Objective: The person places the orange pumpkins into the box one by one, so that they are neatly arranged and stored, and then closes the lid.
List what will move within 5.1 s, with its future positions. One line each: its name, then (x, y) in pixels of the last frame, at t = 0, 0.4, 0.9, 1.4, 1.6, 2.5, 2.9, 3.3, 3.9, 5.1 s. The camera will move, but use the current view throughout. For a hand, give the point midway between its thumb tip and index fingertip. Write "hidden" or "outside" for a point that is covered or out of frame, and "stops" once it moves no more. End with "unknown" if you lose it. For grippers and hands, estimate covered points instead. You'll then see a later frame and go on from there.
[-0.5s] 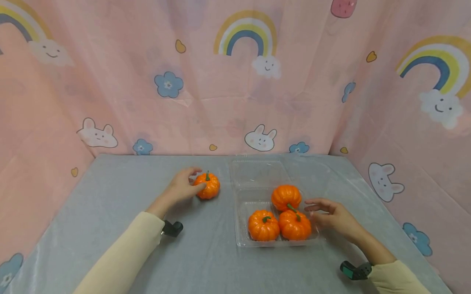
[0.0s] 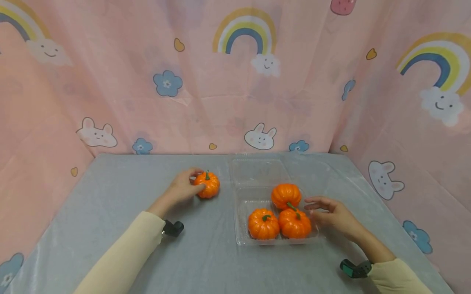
small orange pumpkin: (207, 185) (209, 186) (216, 179) (233, 178) (241, 181) (258, 193) (260, 194) (261, 195) (260, 195) (255, 199)
left hand: (212, 179) (214, 180) (221, 175) (238, 176) (246, 180) (264, 193) (266, 195) (266, 196) (265, 197) (243, 169)

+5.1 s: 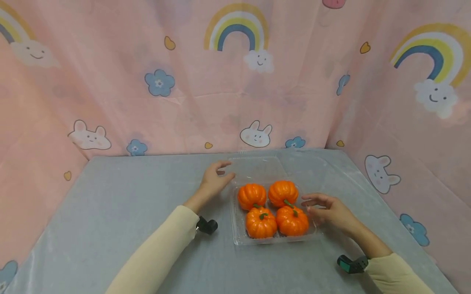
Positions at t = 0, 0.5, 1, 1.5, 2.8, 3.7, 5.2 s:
clear plastic hinged box lid: (256, 169) (256, 169) (255, 165) (257, 153) (266, 151) (273, 176) (272, 209)
left hand: (239, 168) (237, 170) (237, 170) (237, 167) (237, 168) (237, 187) (242, 232)
right hand: (310, 203) (310, 203) (310, 203) (310, 202) (310, 202) (313, 203) (325, 224)

